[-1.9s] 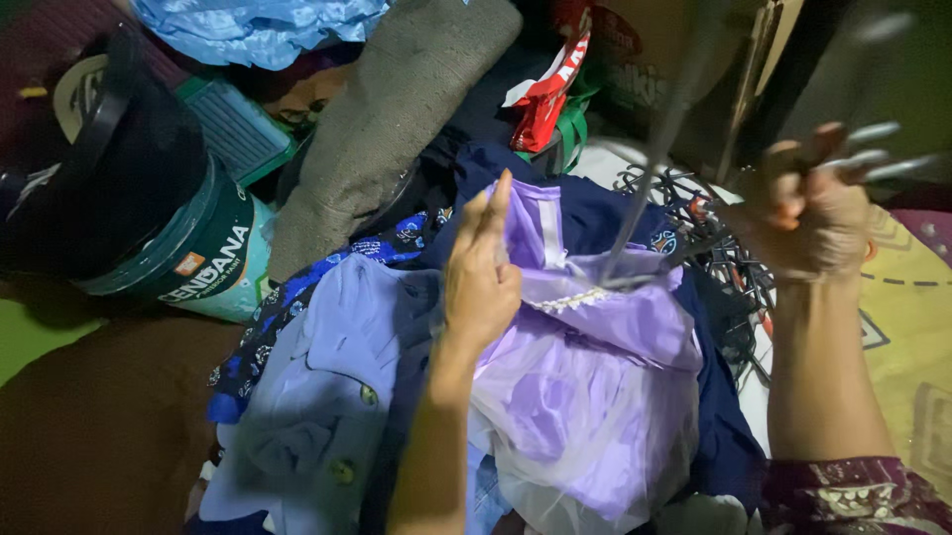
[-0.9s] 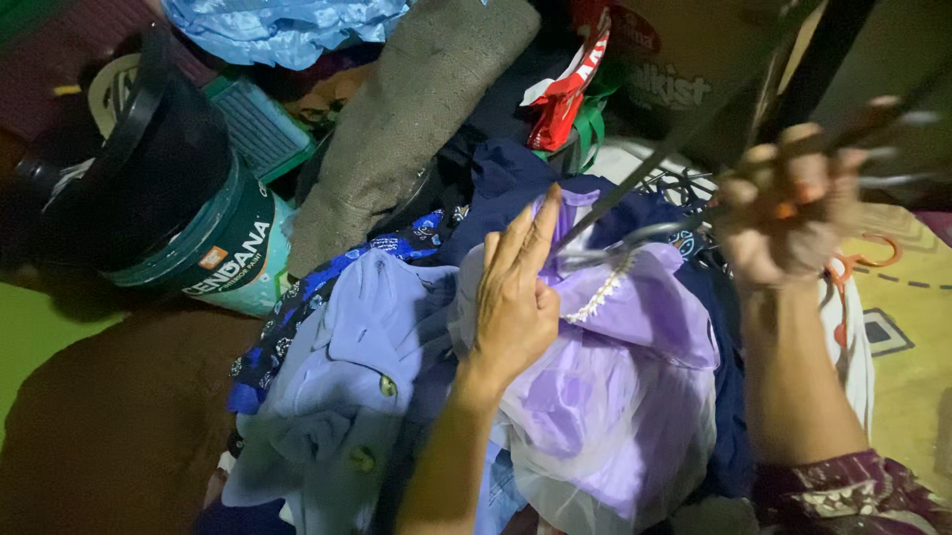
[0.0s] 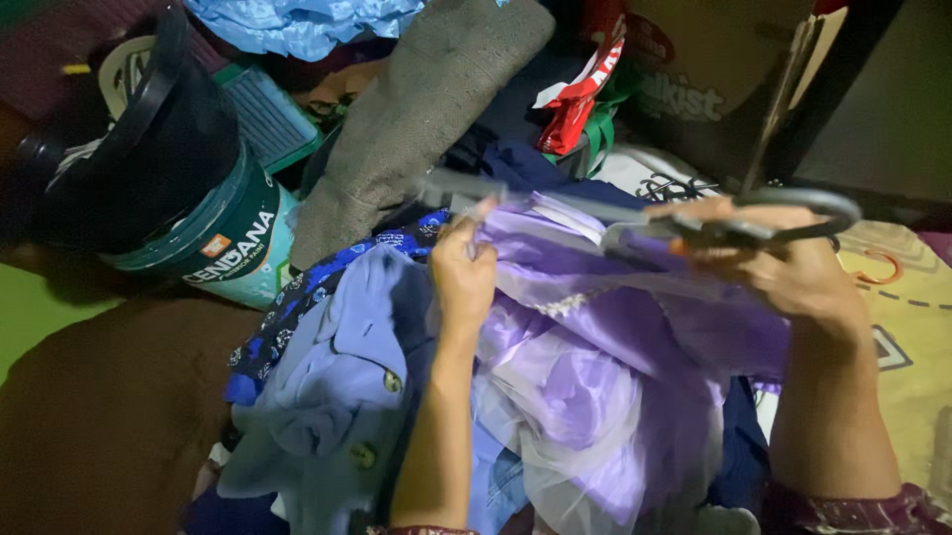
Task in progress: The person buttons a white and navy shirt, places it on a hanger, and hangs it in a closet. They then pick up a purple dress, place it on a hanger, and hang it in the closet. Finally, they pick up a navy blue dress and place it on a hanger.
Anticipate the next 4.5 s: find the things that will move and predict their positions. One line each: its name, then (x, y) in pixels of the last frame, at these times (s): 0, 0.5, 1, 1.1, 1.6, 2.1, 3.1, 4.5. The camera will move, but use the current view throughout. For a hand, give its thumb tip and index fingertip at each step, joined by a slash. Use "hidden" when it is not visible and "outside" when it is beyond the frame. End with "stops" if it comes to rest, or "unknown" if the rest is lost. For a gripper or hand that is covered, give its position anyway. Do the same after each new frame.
purple tulle dress: (595, 349) (592, 353) (592, 342) (595, 341) (588, 341) (583, 337) (581, 380) (578, 366)
gray plastic hanger: (654, 226) (661, 191) (639, 185) (639, 192) (651, 222) (675, 195) (568, 326) (584, 380)
left hand: (484, 245)/(488, 196) (493, 230)/(495, 206) (504, 220)/(496, 195) (492, 217)/(483, 195) (446, 220)/(447, 208) (455, 212)/(467, 194) (486, 261)/(497, 244) (565, 282)/(568, 275)
right hand: (708, 219)/(680, 212) (732, 230)/(725, 196) (683, 217)/(669, 187) (673, 208)/(657, 187) (704, 235)/(691, 209) (742, 228)/(724, 199) (597, 347)/(546, 321) (583, 272)/(587, 262)

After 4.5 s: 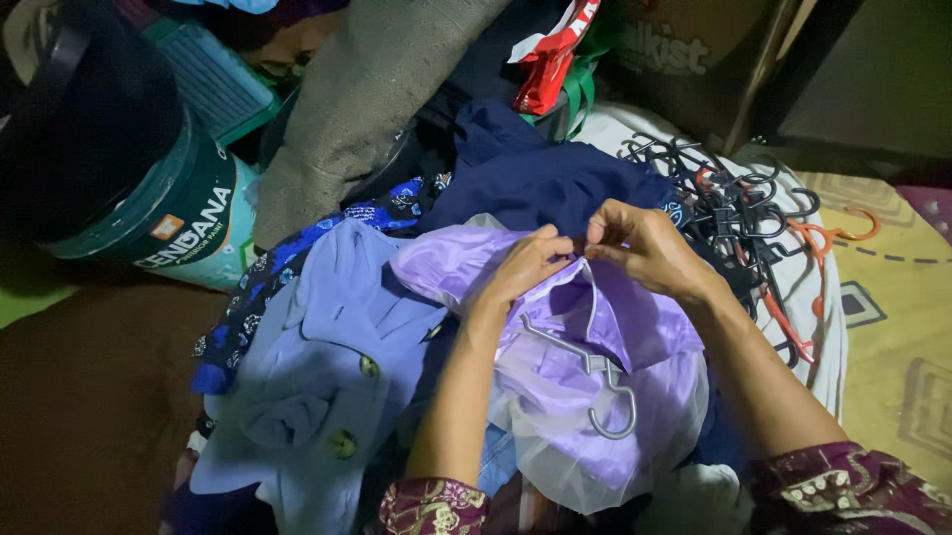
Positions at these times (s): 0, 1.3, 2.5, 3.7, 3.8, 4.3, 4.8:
purple tulle dress: (588, 349) (594, 341) (574, 259) hidden hidden hidden hidden
gray plastic hanger: (595, 364) (571, 311) outside hidden hidden hidden hidden
left hand: (570, 262)/(573, 255) (485, 232)/(481, 230) (398, 171)/(339, 147) unknown
right hand: (590, 252)/(595, 242) (625, 357)/(579, 297) (798, 51)/(779, 40) unknown

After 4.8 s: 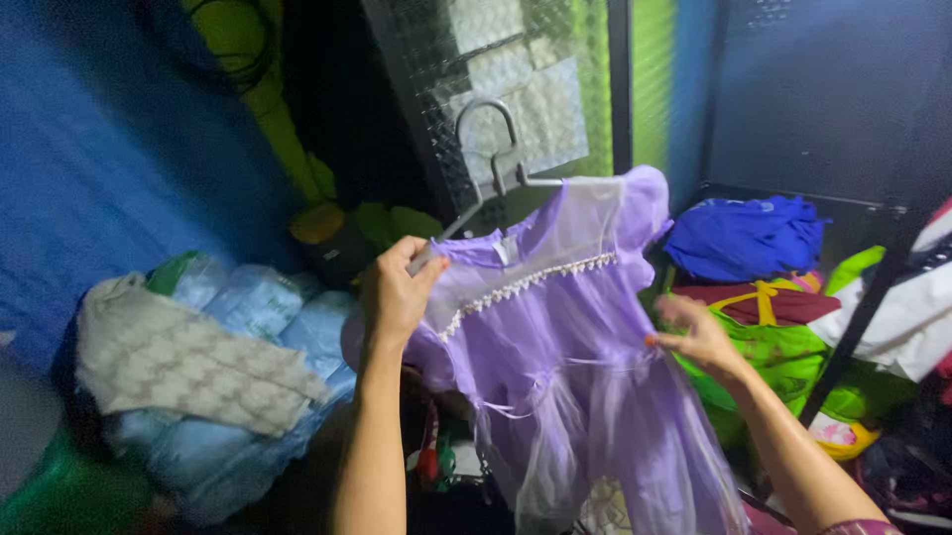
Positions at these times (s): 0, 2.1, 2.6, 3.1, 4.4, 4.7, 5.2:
purple tulle dress: (558, 357) outside hidden hidden (816, 235) hidden hidden
left hand: (445, 258)/(435, 257) outside (870, 149)/(859, 117) (852, 183)/(838, 157) (642, 375)/(640, 338) (439, 444)/(435, 422) outside

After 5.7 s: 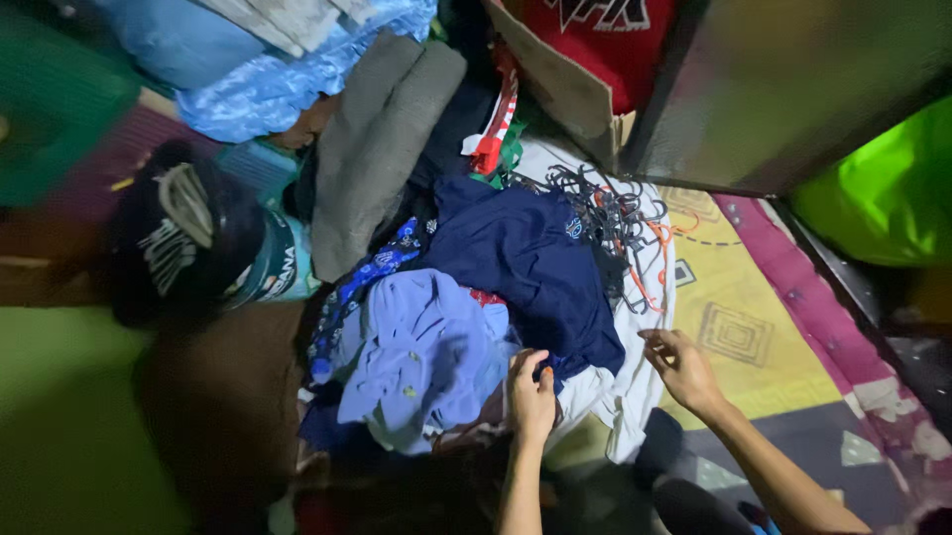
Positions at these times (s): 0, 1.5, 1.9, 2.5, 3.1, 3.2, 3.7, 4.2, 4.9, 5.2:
navy blue lace dress: (528, 267) (684, 328) (615, 392) (610, 396) (614, 392) (614, 385) (608, 422) (620, 381) (611, 420) (596, 411)
left hand: (549, 374)/(544, 357) (600, 282)/(598, 263) (558, 336)/(575, 320) (563, 319)/(552, 307) (532, 326)/(541, 320) (541, 325)/(540, 313) (567, 348)/(573, 315) (490, 298)/(506, 284) (551, 376)/(560, 366) (518, 349)/(512, 331)
right hand: (650, 356)/(642, 339) (701, 252)/(700, 236) (608, 369)/(623, 356) (584, 410)/(566, 388) (656, 293)/(650, 277) (706, 266)/(690, 261) (632, 366)/(617, 311) (695, 285)/(702, 271) (635, 337)/(617, 316) (620, 357)/(617, 346)

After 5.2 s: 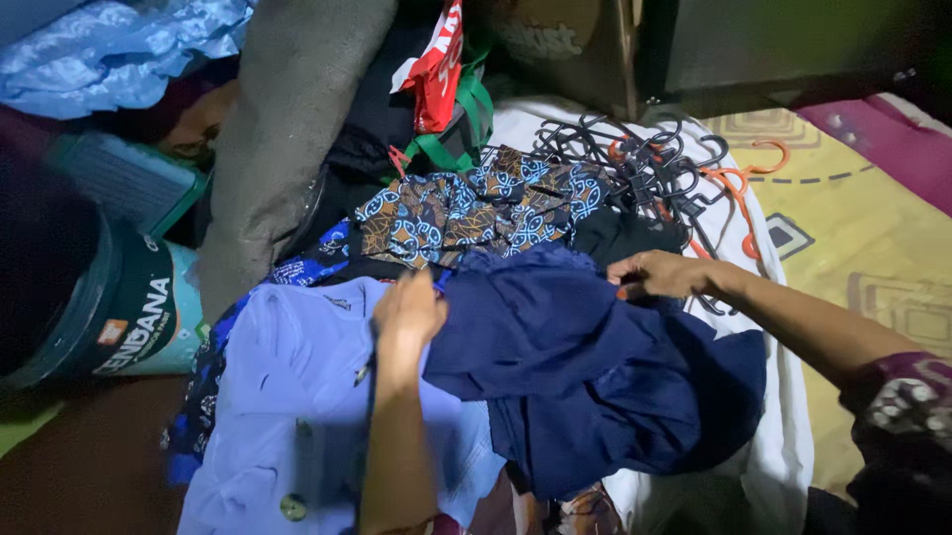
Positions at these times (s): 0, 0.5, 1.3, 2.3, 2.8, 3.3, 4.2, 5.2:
navy blue lace dress: (580, 357) (602, 366) (603, 337) (602, 304) (649, 310) (611, 303) (548, 325) (534, 276)
left hand: (458, 302)/(448, 279) (533, 319)/(531, 306) (492, 297)/(496, 286) (474, 194)/(459, 181) (557, 276)/(559, 271) (446, 226)/(445, 239) (394, 215)/(344, 189) (555, 324)/(540, 317)
right hand: (622, 304)/(615, 291) (620, 312)/(591, 274) (644, 371)/(643, 360) (589, 226)/(583, 219) (658, 158)/(607, 118) (658, 164)/(642, 149) (697, 306)/(663, 285) (632, 277)/(593, 245)

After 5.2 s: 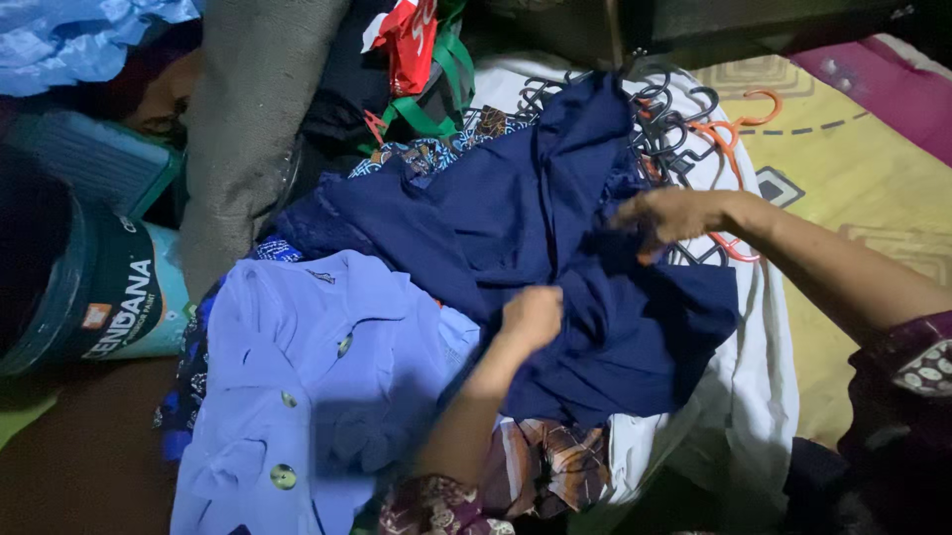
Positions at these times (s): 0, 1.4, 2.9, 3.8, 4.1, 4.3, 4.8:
navy blue lace dress: (543, 260) (559, 236) (574, 193) (648, 213) (623, 253) (607, 261) (599, 283)
left hand: (567, 308)/(551, 301) (346, 220)/(336, 211) (380, 209)/(311, 184) (536, 296)/(531, 249) (521, 296)/(510, 249) (513, 280)/(503, 234) (520, 262)/(520, 263)
right hand: (646, 257)/(604, 224) (679, 149)/(670, 142) (732, 84)/(755, 43) (660, 219)/(650, 185) (631, 268)/(609, 204) (630, 267)/(615, 232) (603, 294)/(588, 274)

